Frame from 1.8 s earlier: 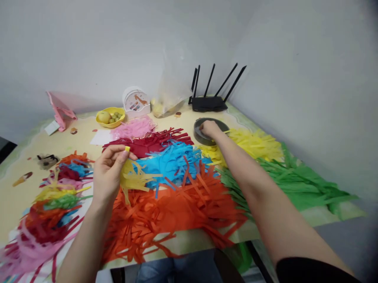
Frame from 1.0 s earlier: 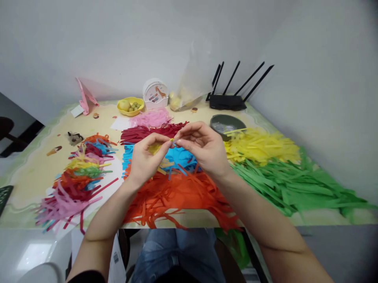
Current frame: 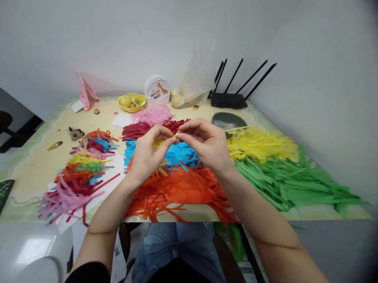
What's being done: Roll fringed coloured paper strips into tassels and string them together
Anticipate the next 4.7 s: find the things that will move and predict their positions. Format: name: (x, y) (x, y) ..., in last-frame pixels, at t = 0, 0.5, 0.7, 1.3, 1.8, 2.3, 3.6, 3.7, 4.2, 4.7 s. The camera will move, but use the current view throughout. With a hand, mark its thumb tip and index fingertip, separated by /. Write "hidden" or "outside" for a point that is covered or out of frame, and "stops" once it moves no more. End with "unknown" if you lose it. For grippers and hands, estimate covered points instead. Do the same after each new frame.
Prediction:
yellow paper tassel: (160, 145) (162, 146) (164, 160) (165, 158) (165, 173) (16, 281) hidden hidden hidden hidden
green fringed paper tassel: (289, 180) (289, 180) (289, 180) (289, 180) (289, 180) (289, 180) (289, 180) (304, 169) (314, 169) (300, 173)
left hand: (177, 138)/(173, 139) (176, 139)/(173, 141) (180, 141)/(173, 144) (190, 145)/(178, 141) (178, 156)/(168, 155) (41, 234)/(44, 227) (317, 198)/(309, 194) (314, 196)/(304, 187) (313, 186)/(301, 182) (312, 156)/(304, 160)
right hand: (176, 137)/(179, 133) (179, 136)/(184, 126) (176, 138)/(178, 130) (181, 141)/(181, 141) (182, 149)/(186, 148) (184, 198)/(178, 190) (319, 191)/(303, 186) (319, 190)/(307, 188) (323, 189)/(313, 185) (315, 192)/(303, 179)

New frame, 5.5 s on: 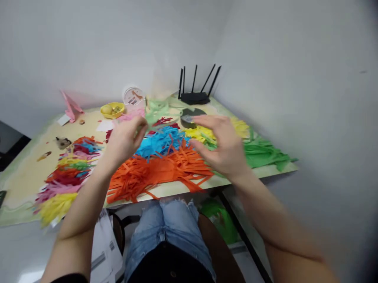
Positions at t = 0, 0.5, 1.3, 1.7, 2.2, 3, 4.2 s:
green fringed paper tassel: (157, 112) (152, 141) (156, 144) (159, 150) (161, 149) (159, 155) (160, 155)
left hand: (146, 128)/(146, 129) (133, 150)/(134, 135) (124, 147)/(127, 142) (130, 160)/(137, 149) (137, 162)/(129, 164) (128, 162)/(136, 157) (136, 161)/(136, 160)
right hand: (192, 140)/(191, 123) (147, 139)/(147, 140) (163, 146)/(154, 149) (164, 147)/(163, 157) (184, 150)/(173, 144) (165, 154)/(160, 155) (164, 159)/(167, 160)

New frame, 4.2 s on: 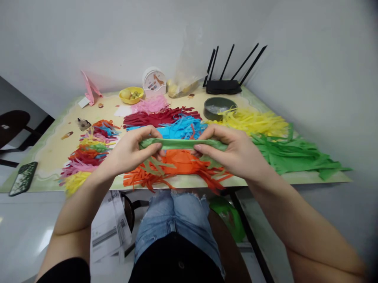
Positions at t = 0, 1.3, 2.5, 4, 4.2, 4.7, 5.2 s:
green fringed paper tassel: (179, 144) (188, 154) (172, 145) (135, 123) (137, 126) (144, 131) (135, 138)
left hand: (163, 145)/(163, 145) (178, 155)/(171, 163) (162, 142)/(163, 146) (121, 110)/(124, 111) (123, 108)/(125, 113) (141, 118)/(139, 118) (148, 132)/(148, 134)
right hand: (194, 146)/(198, 148) (204, 159)/(188, 147) (192, 147)/(181, 152) (182, 95)/(180, 98) (203, 92)/(204, 96) (197, 96)/(199, 98) (147, 130)/(151, 130)

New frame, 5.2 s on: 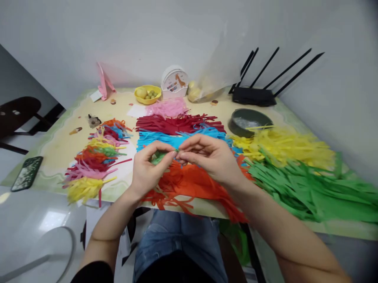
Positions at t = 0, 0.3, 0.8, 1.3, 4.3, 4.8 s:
green fringed paper tassel: (158, 158) (154, 163) (158, 166) (157, 173) (87, 190) (87, 190)
left hand: (175, 152)/(174, 154) (171, 161)/(168, 164) (178, 169)/(172, 169) (179, 175)/(170, 172) unknown
right hand: (178, 155)/(180, 150) (171, 163)/(169, 162) (176, 171)/(175, 164) (177, 178)/(176, 176) (244, 250)/(242, 244) (265, 264)/(264, 258)

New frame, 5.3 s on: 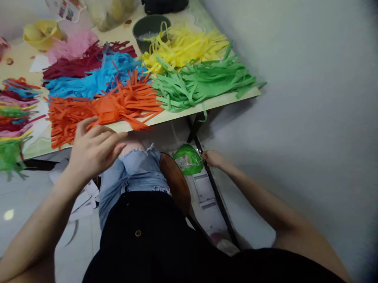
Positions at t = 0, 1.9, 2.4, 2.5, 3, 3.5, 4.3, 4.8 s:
white string: (200, 161) outside outside outside (40, 132) (70, 89) (81, 91) (75, 88)
right hand: (198, 158)/(201, 156) outside outside (8, 151)/(33, 152) (29, 129)/(41, 134) unknown

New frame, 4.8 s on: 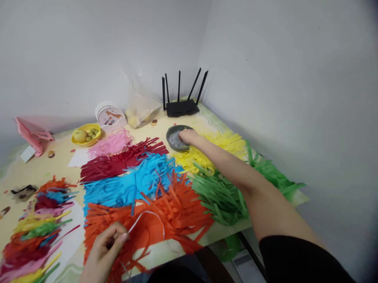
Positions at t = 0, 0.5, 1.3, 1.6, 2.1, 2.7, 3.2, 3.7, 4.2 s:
white string: (138, 220) (133, 223) (82, 272) (81, 281) outside outside outside (89, 277) hidden
left hand: (126, 231)/(123, 246) (121, 232)/(124, 239) outside/(88, 277) outside/(87, 282) outside outside/(93, 281) outside (47, 281)/(51, 255) (51, 273)/(55, 255)
right hand: (178, 141)/(180, 137) (177, 130)/(180, 132) (92, 270)/(91, 259) (83, 279)/outside (82, 278)/outside outside/(102, 282) outside (59, 263)/(61, 261) (58, 251)/(64, 240)

